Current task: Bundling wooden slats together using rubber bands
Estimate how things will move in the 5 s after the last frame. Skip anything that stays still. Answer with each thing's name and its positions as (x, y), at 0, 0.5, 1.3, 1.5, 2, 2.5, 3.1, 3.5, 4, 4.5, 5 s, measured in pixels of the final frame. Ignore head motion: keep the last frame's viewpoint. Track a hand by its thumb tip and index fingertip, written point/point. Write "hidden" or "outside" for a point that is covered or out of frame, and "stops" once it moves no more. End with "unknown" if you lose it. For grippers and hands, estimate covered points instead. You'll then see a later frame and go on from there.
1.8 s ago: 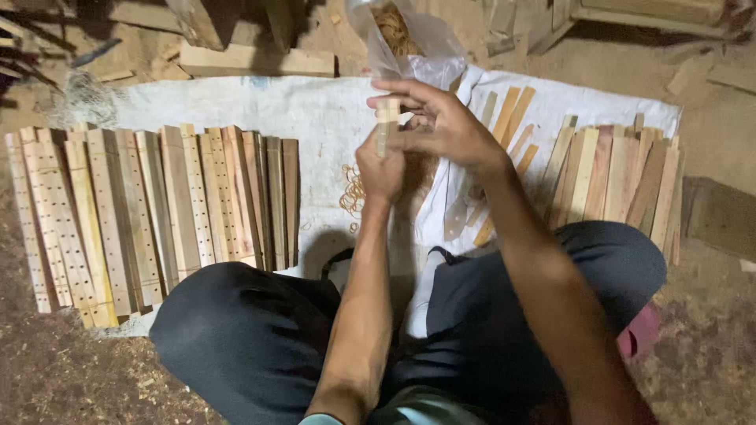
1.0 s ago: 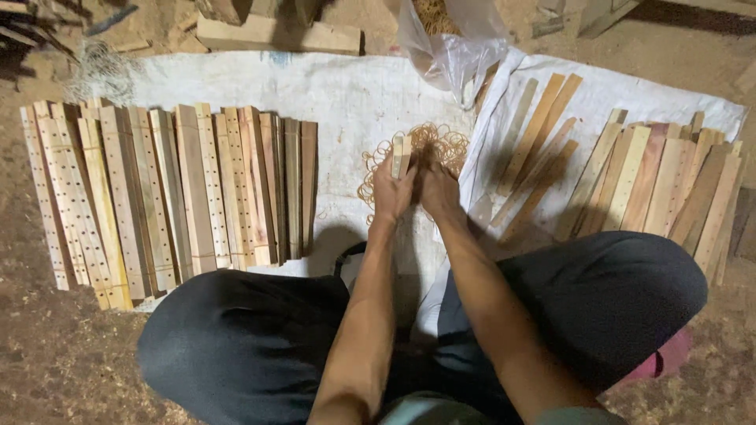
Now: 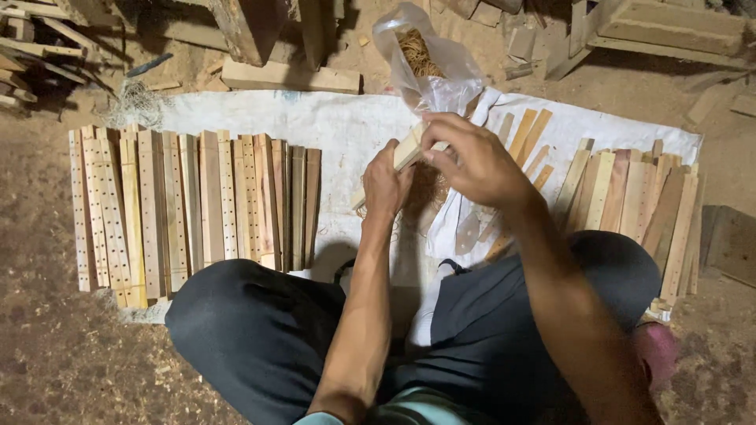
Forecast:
pale wooden slat bundle: (393, 163) (377, 154) (423, 151) (392, 136) (359, 157) (436, 134) (422, 151) (416, 152) (401, 159) (363, 158) (376, 162)
tan rubber band: (422, 138) (383, 138) (423, 147) (391, 142) (278, 168) hidden hidden hidden hidden hidden hidden
left hand: (412, 161)/(403, 157) (388, 125)/(392, 135) (433, 149)/(419, 146) (419, 133)/(418, 141) (295, 141)/(315, 147) (396, 132)/(400, 179) (432, 165)/(439, 140) (433, 156)/(430, 150) (411, 165)/(414, 155) (382, 145)/(377, 154) (398, 154)/(392, 159)
right hand: (427, 153)/(427, 153) (413, 163)/(418, 184) (407, 155)/(418, 125) (401, 162)/(420, 96) (435, 166)/(429, 133) (437, 133)/(453, 90) (407, 160)/(417, 114) (402, 166)/(409, 129) (388, 175)/(393, 142) (412, 140)/(415, 130) (418, 202)/(419, 199)

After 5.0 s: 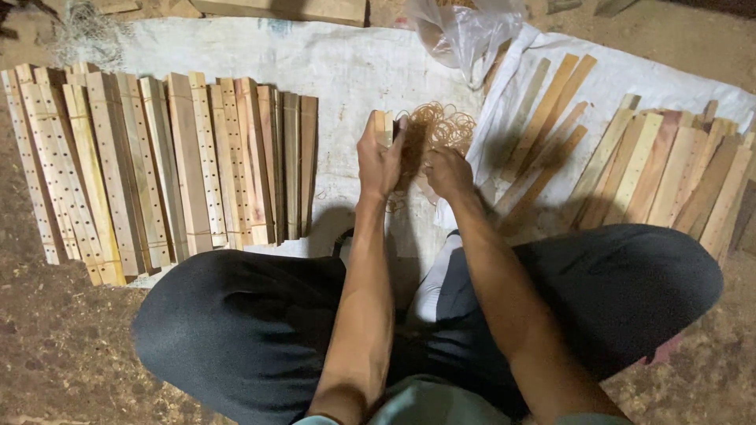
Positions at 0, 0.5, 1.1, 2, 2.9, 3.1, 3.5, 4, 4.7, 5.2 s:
pale wooden slat bundle: (383, 130) (391, 132) (394, 137) (406, 146) (420, 135) (405, 139) (385, 138) (415, 126) (488, 111) (580, 44)
tan rubber band: hidden hidden hidden (460, 117) (436, 122) (422, 149) (394, 135) (433, 147) (486, 109) outside
left hand: (408, 120)/(401, 126) (418, 126)/(405, 124) (423, 130)/(411, 134) (449, 138)/(439, 115) (453, 105)/(451, 110) (431, 102)/(423, 105) (386, 80)/(384, 103) (448, 119)/(416, 114) (492, 136)/(489, 78) (521, 106)/(496, 64)
right hand: (427, 169)/(429, 166) (426, 172)/(430, 169) (430, 173)/(431, 170) (461, 127)/(460, 122) (456, 137)/(473, 144) (444, 163)/(470, 170) (465, 164)/(434, 173) (409, 160)/(431, 88) (479, 125)/(490, 82) outside

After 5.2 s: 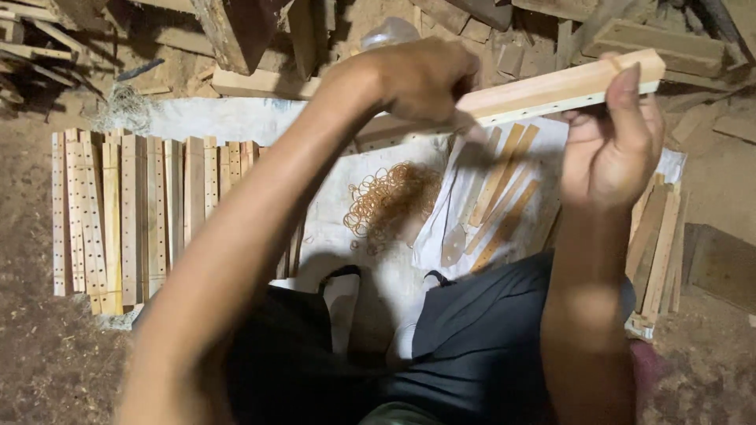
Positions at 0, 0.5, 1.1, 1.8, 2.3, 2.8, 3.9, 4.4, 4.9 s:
pale wooden slat bundle: (508, 102) (488, 121) (357, 193) (235, 223) (223, 213) (218, 204) (242, 208) stops
orange-brown wooden slat bundle: (501, 174) (501, 174) (501, 174) (501, 174) (501, 174) (501, 174) (501, 174) (501, 174) (515, 180)
pinkish wooden slat: (499, 209) (499, 209) (499, 209) (499, 209) (499, 209) (499, 209) (499, 209) (499, 209) (522, 213)
tan rubber band: (614, 66) (581, 87) (381, 135) hidden hidden hidden hidden hidden hidden
left hand: (473, 143)/(456, 115) (352, 179)/(352, 150) (309, 269)/(301, 241) (245, 285)/(216, 278) (234, 279)/(211, 271) (224, 271)/(205, 261) (458, 170)/(463, 149) (491, 230)/(484, 226) (485, 234)/(485, 232)
right hand: (640, 81)/(613, 66) (606, 99)/(598, 81) (373, 153)/(389, 139) (226, 214)/(244, 181) (227, 222)/(234, 187) (231, 224)/(230, 193) (502, 198)/(498, 187) (498, 209)/(498, 204) (494, 206)/(511, 202)

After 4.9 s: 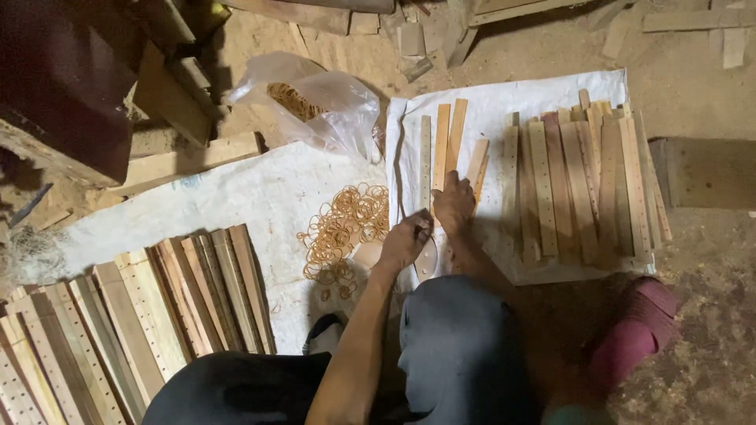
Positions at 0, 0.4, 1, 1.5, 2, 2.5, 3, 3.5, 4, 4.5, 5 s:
orange-brown wooden slat bundle: (446, 153) (441, 163) (380, 169) (274, 173) (295, 239) (281, 252) (284, 253) (284, 255) (259, 231) (279, 223) (303, 220)
pinkish wooden slat: (469, 183) (466, 207) stops
left hand: (428, 233)/(429, 229) (428, 229)/(431, 228) (384, 167)/(389, 164) (260, 192)/(275, 154) (311, 277)/(313, 215) (317, 259)/(294, 266) (305, 252)/(295, 268) (308, 247)/(296, 249) (293, 227)/(291, 243) (295, 228)/(284, 224) (316, 228)/(295, 213)
right hand: (434, 191)/(450, 180) (435, 199)/(447, 195) (400, 222)/(405, 205) (349, 254)/(337, 234) (233, 258)/(183, 211) (212, 313)/(176, 261) (226, 326)/(182, 245) (224, 324)/(196, 289) (217, 300)/(190, 246) (339, 189)/(340, 178) (367, 214)/(370, 206)

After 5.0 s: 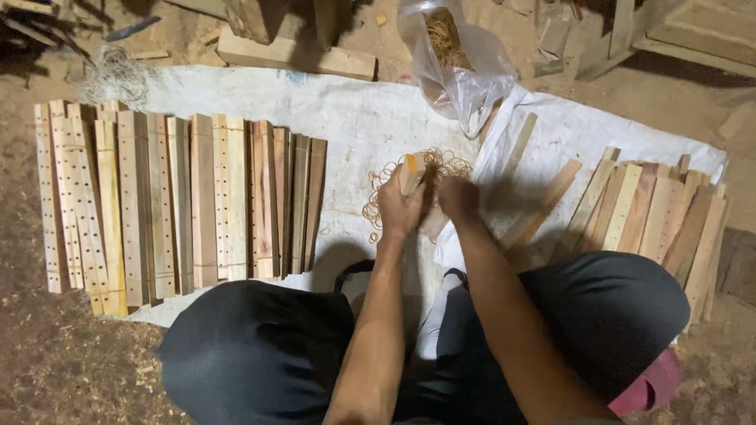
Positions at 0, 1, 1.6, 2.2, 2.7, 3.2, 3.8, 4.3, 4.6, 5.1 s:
orange-brown wooden slat bundle: (411, 175) (452, 180) (444, 170) (422, 192) (444, 156) (460, 154) (371, 171) (477, 144) (460, 162) (444, 179)
tan rubber band: hidden (471, 151) (462, 161) (430, 185) (455, 165) (463, 161) (277, 182) hidden hidden hidden
left hand: (426, 187)/(413, 165) (464, 190)/(455, 183) (453, 180)/(443, 173) (434, 158)/(434, 170) (453, 165)/(453, 165) (466, 164)/(463, 159) (294, 151)/(316, 160) (440, 153)/(429, 178) (487, 187)/(468, 129) (480, 176)/(453, 166)
right hand: (444, 196)/(449, 190) (484, 155)/(474, 150) (484, 178)/(476, 178) (445, 216)/(449, 226) (448, 172)/(460, 113) (450, 172)/(460, 114) (475, 186)/(463, 146) (481, 141)/(489, 105) (455, 174)/(461, 111) (440, 201)/(441, 160)

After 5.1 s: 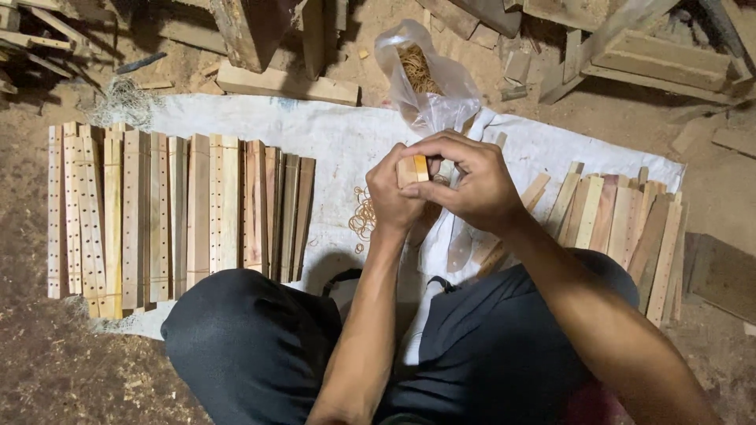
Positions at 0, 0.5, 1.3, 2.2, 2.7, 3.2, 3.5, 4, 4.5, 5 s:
orange-brown wooden slat bundle: (412, 172) (409, 161) (389, 167) (396, 169) (439, 176) (439, 175) (417, 188) (424, 172) (437, 187) (469, 167)
tan rubber band: hidden hidden hidden (434, 189) (461, 157) (446, 179) (432, 186) (438, 176) (460, 175) hidden
left hand: (445, 171)/(423, 164) (436, 155)/(421, 163) (408, 156)/(403, 177) (418, 162)/(407, 183) (453, 186)/(446, 179) (462, 173)/(453, 177) (436, 148)/(430, 166) (450, 155)/(441, 165) (461, 179)/(453, 170) (493, 197)/(478, 166)
right hand: (407, 190)/(407, 153) (401, 169)/(410, 155) (427, 162)/(427, 165) (428, 192)/(428, 188) (465, 159)/(465, 154) (449, 196)/(462, 203) (435, 217)/(460, 228) (454, 175)/(464, 138) (445, 183)/(459, 151) (502, 148)/(506, 132)

